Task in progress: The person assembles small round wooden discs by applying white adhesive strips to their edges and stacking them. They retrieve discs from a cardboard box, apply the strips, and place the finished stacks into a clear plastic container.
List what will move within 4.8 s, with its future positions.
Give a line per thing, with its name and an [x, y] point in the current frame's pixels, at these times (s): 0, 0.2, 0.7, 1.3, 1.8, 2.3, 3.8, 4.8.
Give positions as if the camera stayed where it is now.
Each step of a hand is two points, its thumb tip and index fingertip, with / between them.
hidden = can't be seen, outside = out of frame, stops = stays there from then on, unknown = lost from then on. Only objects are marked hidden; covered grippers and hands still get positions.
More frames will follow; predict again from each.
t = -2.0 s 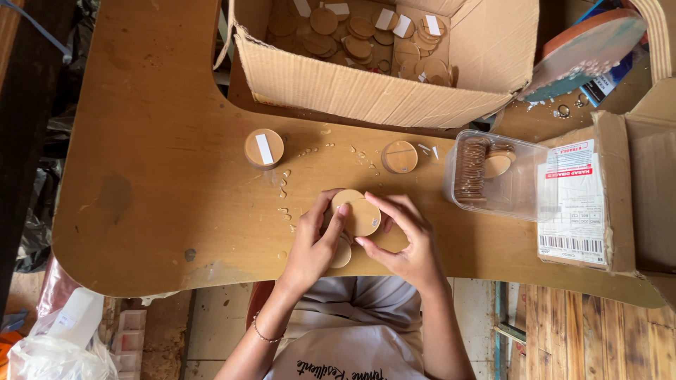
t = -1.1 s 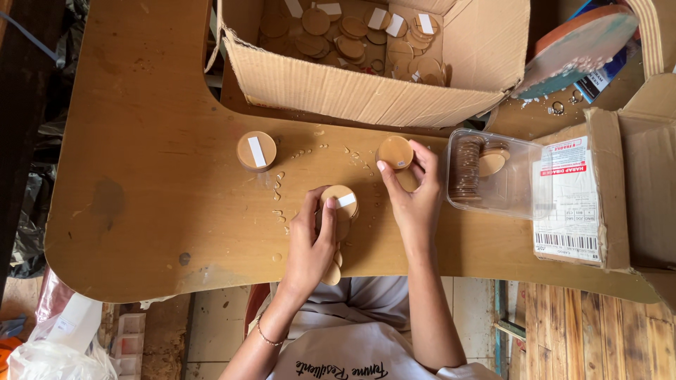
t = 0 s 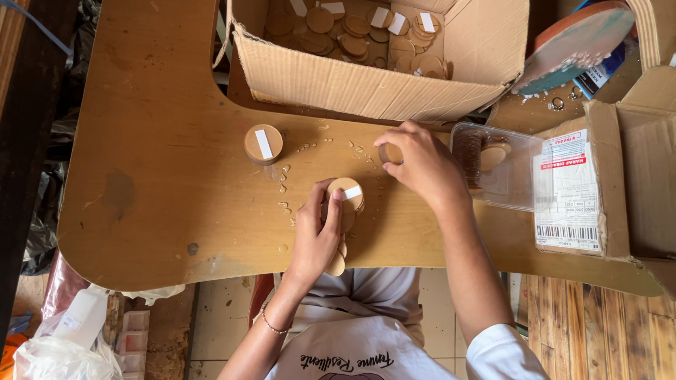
handful of wooden discs: [342, 213] [341, 211] [335, 202] [348, 200] [343, 195] stops
round wooden disc: [334, 263] [334, 262] [337, 254] [364, 216] [367, 211] [412, 143] [394, 150] [400, 150]
left hand: [333, 193]/[343, 186] [330, 191]/[340, 185] [324, 185]/[331, 175] [342, 195]/[343, 174] [338, 195]/[335, 173] stops
right hand: [389, 170]/[383, 148] [386, 173]/[375, 131] [336, 278]/[341, 254] [371, 217]/[371, 213] [375, 212]/[378, 192] [421, 146]/[423, 126] [385, 169]/[380, 147] [357, 203]/[368, 185]

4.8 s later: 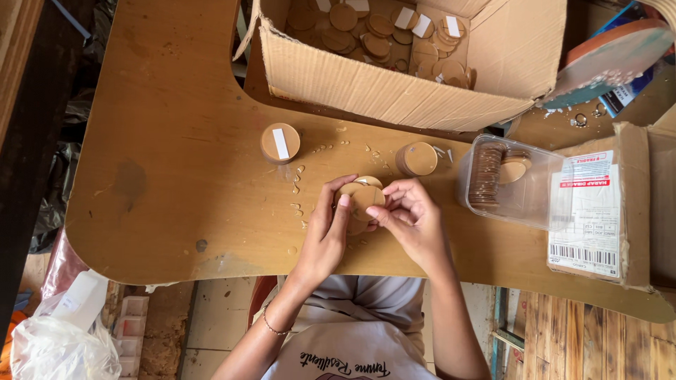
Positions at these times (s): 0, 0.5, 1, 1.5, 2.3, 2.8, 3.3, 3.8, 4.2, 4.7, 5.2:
round wooden disc: [367, 202] [380, 195] [426, 158] [421, 157] stops
round wooden disc: hidden hidden hidden hidden hidden hidden hidden hidden [379, 181] [399, 179] [340, 158]
left hand: [341, 200]/[353, 178] [343, 201]/[353, 176] [344, 202]/[355, 180] [345, 202]/[356, 180] [345, 201]/[357, 179] [339, 205]/[349, 175] [354, 211]/[355, 183] [350, 200]/[357, 174] stops
right hand: [371, 210]/[384, 192] [393, 196]/[400, 184] [440, 151]/[439, 140] [427, 153]/[426, 127] [399, 172]/[395, 153] [398, 166]/[412, 110] [368, 221]/[361, 180] [368, 213]/[367, 182] [398, 188]/[390, 186] [410, 193]/[413, 188] [356, 159]/[360, 150]

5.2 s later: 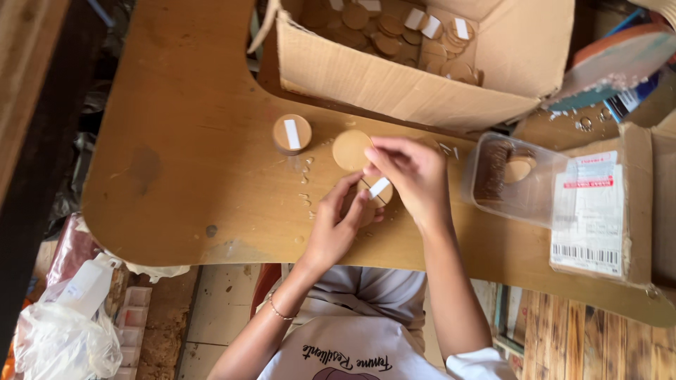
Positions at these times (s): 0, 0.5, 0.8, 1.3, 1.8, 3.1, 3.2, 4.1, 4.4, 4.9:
handful of wooden discs: [369, 197] [367, 197] [365, 200] [369, 198] [370, 202] [360, 210] stops
round wooden disc: [353, 150] [297, 132] [293, 133] [292, 133] [292, 133] [292, 133] hidden hidden hidden hidden
cross-marked wooden disc with white strip: [375, 190] [372, 194] [373, 192] [375, 190] [378, 191] [311, 136] [300, 132] [293, 134] stops
wooden disc with white strip: hidden hidden hidden hidden hidden hidden hidden [372, 182] [375, 184] [386, 181]
left hand: [363, 193]/[369, 172] [365, 194]/[372, 175] [373, 196]/[381, 177] [364, 193]/[371, 167] [357, 189]/[373, 169] [365, 193]/[382, 181] [357, 191]/[373, 180] [355, 188]/[372, 169] [357, 188]/[374, 168] [355, 190]/[367, 163]
right hand: [369, 152]/[372, 144] [312, 129]/[308, 115] [306, 128]/[305, 115] [381, 144]/[375, 133] [392, 200]/[382, 193] [325, 135]/[325, 126] [316, 130]/[315, 120] [404, 142]/[394, 136] [380, 190]/[386, 170] [393, 195]/[394, 196]

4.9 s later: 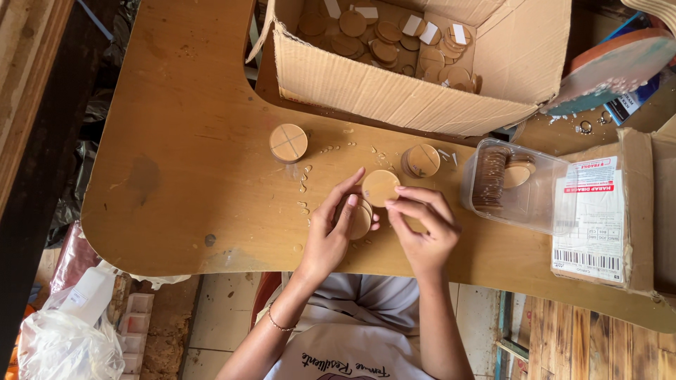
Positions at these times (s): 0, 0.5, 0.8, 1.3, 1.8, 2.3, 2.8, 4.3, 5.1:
handful of wooden discs: [357, 218] [358, 217] [359, 217] [361, 217] [360, 217] [358, 210] [360, 203] stops
wooden disc with white strip: [381, 188] [399, 179] [431, 163] [428, 159] [426, 160] [426, 160] [426, 160] hidden hidden
round wooden disc: hidden hidden hidden hidden [358, 218] [358, 210] [362, 200] [423, 159] [415, 159]
left hand: [351, 197]/[362, 170] [353, 198]/[368, 171] [354, 198]/[370, 175] [354, 198]/[371, 174] [353, 197]/[368, 175] [344, 200]/[359, 170] [352, 204]/[348, 173] stops
right hand: [389, 201]/[390, 203] [403, 192]/[403, 200] [439, 173]/[432, 174] [433, 178]/[424, 170] [401, 195]/[396, 187] [366, 218]/[371, 197] [365, 222]/[375, 183] [412, 179]/[459, 154] [407, 177]/[400, 157]

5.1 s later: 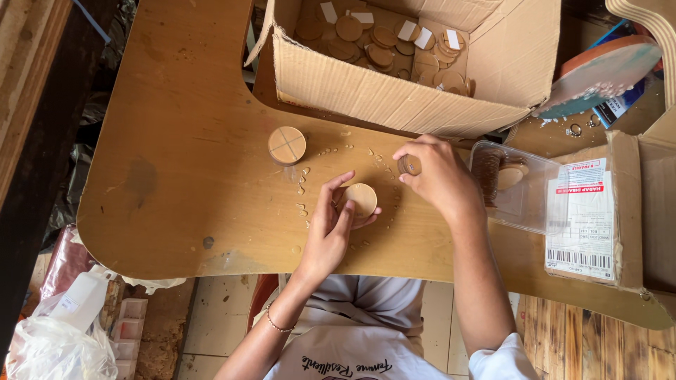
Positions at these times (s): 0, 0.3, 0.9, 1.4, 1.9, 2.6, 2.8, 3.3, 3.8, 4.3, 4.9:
handful of wooden discs: [359, 202] [359, 201] [358, 201] [361, 206] [356, 207] [357, 207] [358, 208] [362, 207] [372, 218] hidden hidden
round wooden disc: [360, 201] [360, 200] [359, 200] [368, 204] [415, 168] [425, 160] [424, 160] [424, 160] [424, 160] hidden hidden
glossy round disc: hidden hidden hidden hidden [358, 207] [359, 208] [360, 208] [364, 207] [373, 218] [430, 159] [424, 163]
left hand: [346, 203]/[350, 173] [346, 202]/[351, 172] [346, 201]/[350, 171] [357, 207]/[351, 173] [349, 204]/[355, 172] [346, 201]/[353, 172] [346, 202]/[354, 172] [371, 214]/[355, 172] [379, 221]/[369, 179] [360, 207]/[367, 182] [362, 210]/[371, 185]
right hand: [404, 179]/[398, 159] [405, 180]/[399, 159] [401, 185]/[399, 131] [376, 226]/[369, 184] [411, 194]/[418, 153] [427, 179]/[428, 143] [424, 185]/[429, 140] [407, 190]/[402, 164] [379, 239]/[368, 201] [422, 179]/[434, 140] [413, 192]/[404, 145]

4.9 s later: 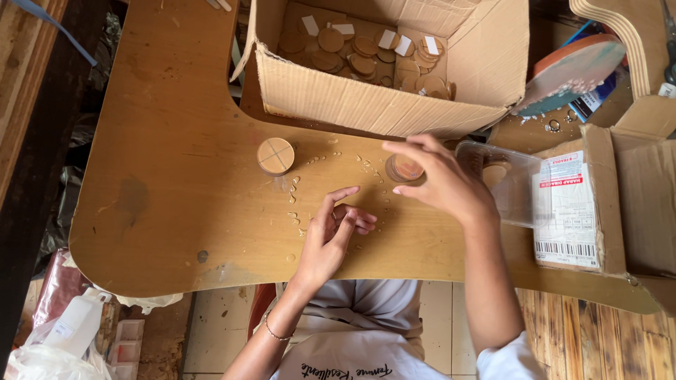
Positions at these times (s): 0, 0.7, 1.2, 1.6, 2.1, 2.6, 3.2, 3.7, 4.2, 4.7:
stack of wooden discs: [404, 167] [395, 185] [364, 220] [381, 230] [416, 240] [508, 208] [513, 195] [490, 196] [490, 189] [486, 188]
clear plastic container: [502, 184] [502, 184] [502, 184] [502, 184] [502, 184] [500, 185] [494, 193] [482, 197] [480, 196] [477, 195]
left hand: [351, 214]/[358, 189] [352, 211]/[356, 189] [380, 232]/[362, 195] [379, 254]/[363, 189] [403, 264]/[402, 197] [449, 213]/[468, 197] [438, 210]/[445, 209] [433, 215]/[435, 216] stops
right hand: [399, 194]/[387, 148] [393, 204]/[380, 181] [371, 237]/[353, 214] [393, 250]/[376, 209] [423, 263]/[414, 224] [497, 234]/[514, 195] [500, 217]/[524, 185] [479, 223]/[493, 187] [479, 212]/[503, 183] [476, 206]/[501, 185]

